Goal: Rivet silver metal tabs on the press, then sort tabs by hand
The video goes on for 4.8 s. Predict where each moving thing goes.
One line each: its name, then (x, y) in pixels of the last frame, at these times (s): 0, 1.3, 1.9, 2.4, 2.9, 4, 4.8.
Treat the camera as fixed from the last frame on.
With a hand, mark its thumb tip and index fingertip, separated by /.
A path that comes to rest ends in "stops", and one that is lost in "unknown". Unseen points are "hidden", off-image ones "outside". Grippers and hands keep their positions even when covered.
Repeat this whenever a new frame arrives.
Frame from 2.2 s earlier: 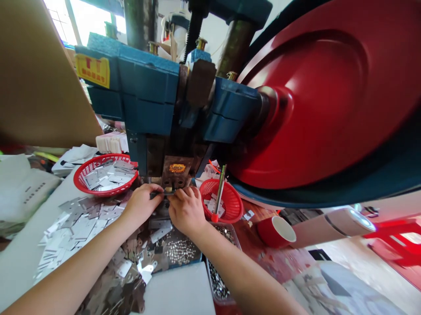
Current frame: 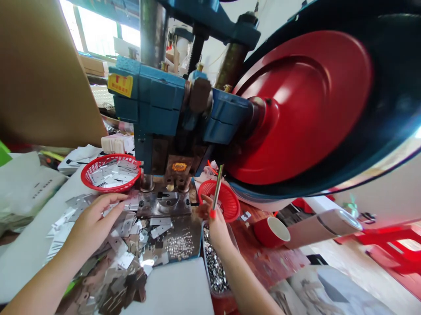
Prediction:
silver metal tab: hidden (135, 221) (149, 218) (163, 207) (165, 189) hidden hidden
silver metal tab: hidden hidden hidden hidden hidden (162, 232) (161, 251)
left hand: (123, 203)/(124, 198) (137, 210)/(139, 206) (147, 228)/(149, 203) (161, 199)/(162, 203) (162, 191)/(163, 187) (156, 235)/(154, 233) (144, 249)/(154, 251)
right hand: (207, 200)/(198, 195) (175, 201)/(171, 204) (160, 209)/(155, 201) (169, 204)/(166, 205) (171, 192)/(170, 188) (193, 204)/(188, 204) (184, 210)/(181, 213)

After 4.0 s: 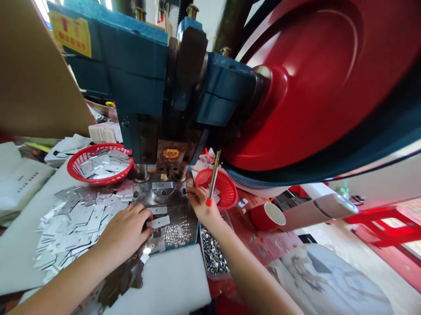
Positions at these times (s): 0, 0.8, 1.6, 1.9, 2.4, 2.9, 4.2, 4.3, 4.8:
silver metal tab: hidden hidden (129, 218) (134, 218) (153, 221) (151, 219) (160, 183) stops
silver metal tab: (159, 222) (157, 241) (153, 237) stops
left hand: (152, 225)/(151, 224) (140, 239)/(150, 241) (136, 214)/(139, 213) (140, 218)/(144, 216) (148, 224)/(151, 223) (144, 219)/(150, 216) (159, 182)/(159, 182) (159, 181)/(159, 182) (159, 181)/(161, 179)
right hand: (190, 194)/(185, 194) (181, 200)/(178, 203) (164, 188)/(161, 186) (162, 189)/(160, 187) (155, 224)/(166, 219) (153, 223)/(162, 217) (173, 189)/(162, 183) (174, 189)/(163, 181) (172, 187)/(162, 185)

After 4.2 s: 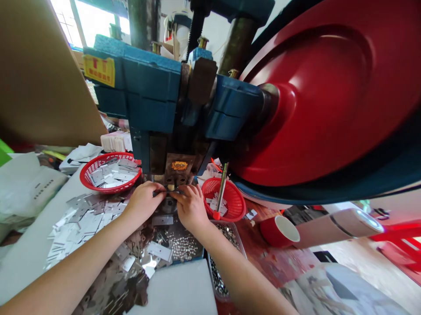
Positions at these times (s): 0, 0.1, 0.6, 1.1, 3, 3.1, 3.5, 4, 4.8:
small red plastic basket: (223, 199) (223, 199) (223, 199) (223, 199) (223, 199) (222, 199) (261, 246) outside (71, 281)
bunch of riveted silver tabs: (217, 205) (217, 205) (217, 205) (217, 205) (217, 205) (217, 205) (252, 241) (210, 301) (127, 283)
left hand: (165, 191)/(165, 191) (165, 191)/(165, 192) (166, 190)/(167, 189) (131, 200)/(131, 196) (149, 248)/(154, 239) (151, 255)/(156, 247) (190, 288)/(196, 290) (180, 312)/outside (119, 249)/(141, 238)
right hand: (179, 199)/(168, 193) (181, 199)/(169, 191) (178, 197)/(168, 195) (220, 211)/(209, 205) (239, 200)/(239, 197) (240, 202)/(239, 202) (295, 244)/(283, 231) outside/(258, 286) (166, 267)/(158, 270)

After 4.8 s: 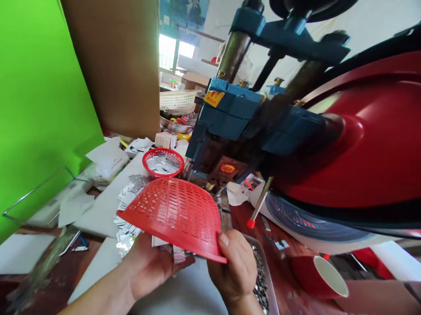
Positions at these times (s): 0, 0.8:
bunch of riveted silver tabs: (171, 249) (123, 239)
left hand: (168, 220)/(183, 219) (118, 216)/(135, 213)

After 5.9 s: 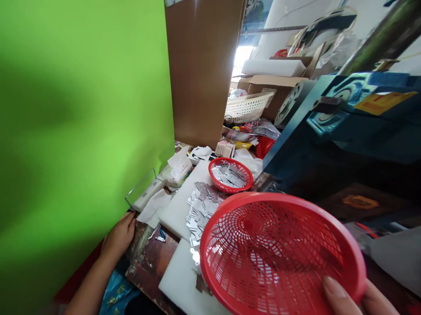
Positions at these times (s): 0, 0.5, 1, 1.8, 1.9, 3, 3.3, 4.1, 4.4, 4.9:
silver metal tab: hidden (260, 265) (260, 265) (258, 255) (257, 249) (282, 217) (281, 216) hidden hidden hidden

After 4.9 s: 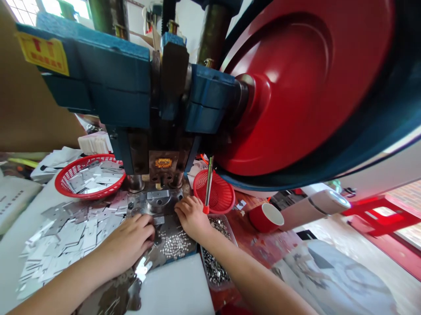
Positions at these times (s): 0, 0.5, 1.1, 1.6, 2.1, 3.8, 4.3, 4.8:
silver metal tab: hidden hidden hidden (149, 237) (151, 219) (203, 199) (205, 200) (207, 202)
left hand: (151, 238)/(151, 240) (146, 237)/(149, 235) (145, 234)/(146, 233) (145, 235)/(144, 239) (146, 215)/(149, 214) (131, 199)/(132, 197) (126, 223)/(128, 220) (147, 225)/(145, 229)
right hand: (177, 206)/(174, 209) (167, 192)/(164, 194) (159, 204)/(157, 197) (153, 240)/(153, 235) (153, 226)/(151, 225) (209, 204)/(198, 200) (169, 191)/(169, 189) (184, 212)/(181, 210)

